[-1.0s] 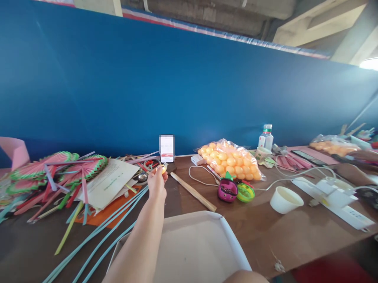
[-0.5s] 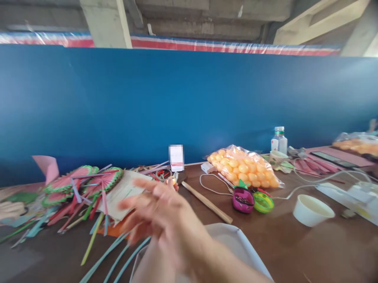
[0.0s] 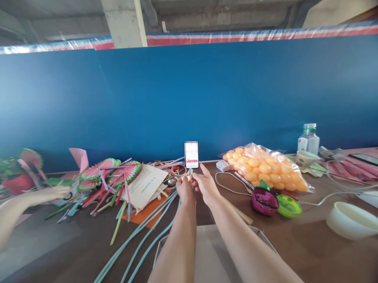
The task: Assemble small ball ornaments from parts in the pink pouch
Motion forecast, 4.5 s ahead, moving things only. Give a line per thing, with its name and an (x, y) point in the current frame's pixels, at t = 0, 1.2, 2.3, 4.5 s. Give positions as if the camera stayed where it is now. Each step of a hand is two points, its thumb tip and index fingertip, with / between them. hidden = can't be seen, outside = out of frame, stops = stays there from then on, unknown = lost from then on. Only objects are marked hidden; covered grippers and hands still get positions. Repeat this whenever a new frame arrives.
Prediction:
left hand: (187, 174)/(186, 176) (189, 174)/(189, 175) (191, 175)/(192, 176) (197, 174)/(196, 176)
right hand: (194, 174)/(200, 164) (197, 177)/(202, 167) (265, 183)/(265, 185) (271, 201)/(265, 203)

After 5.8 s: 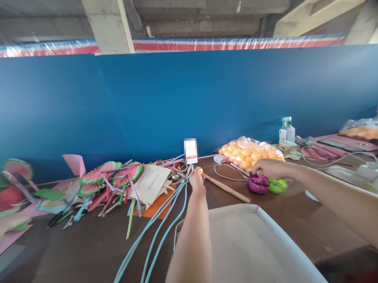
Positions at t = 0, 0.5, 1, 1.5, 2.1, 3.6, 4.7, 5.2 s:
orange ball ornament with light blue strips: (200, 171) (199, 171) (190, 170) (194, 170) stops
left hand: (198, 167)/(199, 169) (199, 167)/(198, 169) (190, 167)/(190, 169) (192, 167)/(192, 168) (193, 167)/(192, 168) (193, 165)/(193, 165) stops

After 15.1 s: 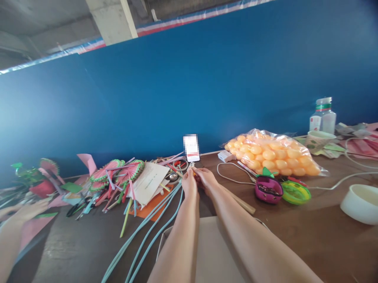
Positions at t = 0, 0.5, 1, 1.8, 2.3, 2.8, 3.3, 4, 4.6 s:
orange ball ornament with light blue strips: (192, 169) (192, 169) (192, 169) (187, 172) (185, 171) stops
wooden-handled hammer: (238, 200) (238, 200) (238, 200) (222, 189) (225, 181) (227, 182) (223, 183) (225, 184) (228, 191)
right hand: (192, 167)/(195, 171) (193, 167)/(195, 172) (193, 167)/(195, 171) (209, 180)/(209, 176) (203, 168)/(200, 161) (203, 168)/(199, 162) (202, 170)/(197, 165) (203, 172)/(199, 167) (205, 175)/(204, 172)

